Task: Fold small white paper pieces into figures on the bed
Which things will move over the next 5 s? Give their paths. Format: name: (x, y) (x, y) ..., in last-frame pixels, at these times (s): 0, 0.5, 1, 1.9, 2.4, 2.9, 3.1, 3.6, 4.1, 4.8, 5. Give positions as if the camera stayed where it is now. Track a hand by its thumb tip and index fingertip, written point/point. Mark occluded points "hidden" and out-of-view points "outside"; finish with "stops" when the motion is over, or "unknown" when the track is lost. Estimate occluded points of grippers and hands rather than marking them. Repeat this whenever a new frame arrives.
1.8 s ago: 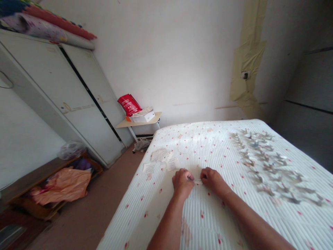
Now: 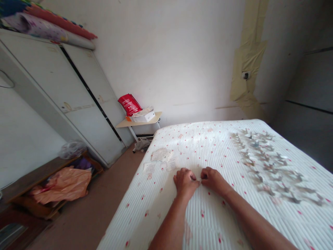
small folded white paper: (199, 181) (201, 181) (201, 181) (201, 180) (202, 180) (201, 181) (201, 180) (199, 179) (199, 177) (198, 174) (197, 172)
left hand: (198, 183)/(195, 180) (195, 183)/(195, 181) (195, 180)/(195, 181) (191, 180)/(195, 180) (195, 180)/(196, 178) (198, 184)/(198, 180) (197, 183)/(198, 179) (199, 181)/(201, 179) (197, 177)/(199, 179) (196, 176)/(196, 175) (194, 175)/(194, 174)
right hand: (206, 180)/(203, 181) (211, 179)/(206, 180) (206, 175)/(207, 179) (211, 177)/(208, 178) (211, 180)/(207, 178) (211, 180)/(206, 178) (211, 180)/(205, 178) (208, 179)/(205, 179) (201, 178)/(202, 181) (202, 176)/(202, 176) (205, 175)/(203, 172)

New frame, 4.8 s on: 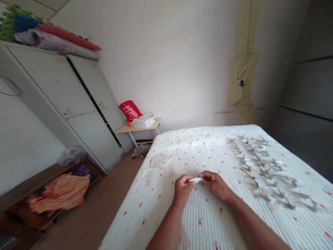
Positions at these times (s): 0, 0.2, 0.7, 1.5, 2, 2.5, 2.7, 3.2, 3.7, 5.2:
left hand: (194, 183)/(194, 182) (192, 181)/(192, 180) (194, 183)/(194, 181) (193, 182)/(192, 173) (194, 185)/(191, 170) (195, 185)/(190, 169) (193, 181)/(187, 167) (193, 181)/(188, 167) (195, 182)/(190, 168) (194, 187)/(197, 188)
right hand: (200, 182)/(200, 182) (202, 181)/(201, 178) (200, 181)/(201, 183) (199, 179)/(199, 179) (199, 183)/(198, 182) (198, 181)/(200, 185) (198, 184)/(201, 188) (197, 183)/(200, 188) (198, 181)/(205, 186) (204, 185)/(201, 190)

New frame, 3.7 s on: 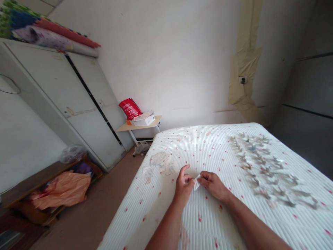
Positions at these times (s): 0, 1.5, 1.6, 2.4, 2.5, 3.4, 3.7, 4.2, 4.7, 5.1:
left hand: (196, 180)/(190, 166) (194, 185)/(197, 186) (194, 185)/(196, 184) (194, 182)/(197, 184) (194, 182)/(197, 183) (193, 182)/(196, 184) (193, 181)/(195, 184) (193, 181)/(194, 181) stops
right hand: (198, 178)/(205, 184) (204, 183)/(201, 187) (204, 183)/(200, 186) (201, 180)/(200, 185) (201, 180)/(199, 184) (201, 178)/(200, 183) (202, 178)/(201, 182) (203, 179)/(201, 180) stops

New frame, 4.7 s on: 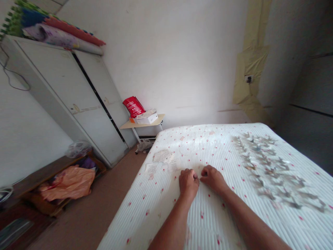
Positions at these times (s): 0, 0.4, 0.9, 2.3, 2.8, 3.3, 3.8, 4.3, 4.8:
left hand: (195, 179)/(196, 178) (194, 180)/(196, 178) (192, 181)/(195, 178) (195, 181)/(202, 176) (196, 180)/(200, 176) (196, 181)/(202, 174) (198, 182)/(201, 177) (197, 181)/(202, 179) (198, 181)/(201, 181)

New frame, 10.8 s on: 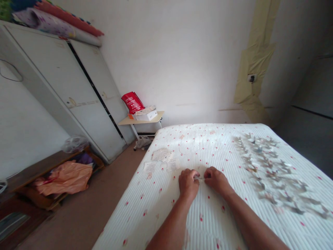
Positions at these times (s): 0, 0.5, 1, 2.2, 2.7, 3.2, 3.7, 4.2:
left hand: (196, 181)/(198, 176) (196, 180)/(200, 180) (197, 181)/(200, 181) (196, 178)/(198, 179) (195, 179)/(198, 180) (197, 181)/(199, 183) (196, 182)/(200, 184) (196, 182)/(199, 186)

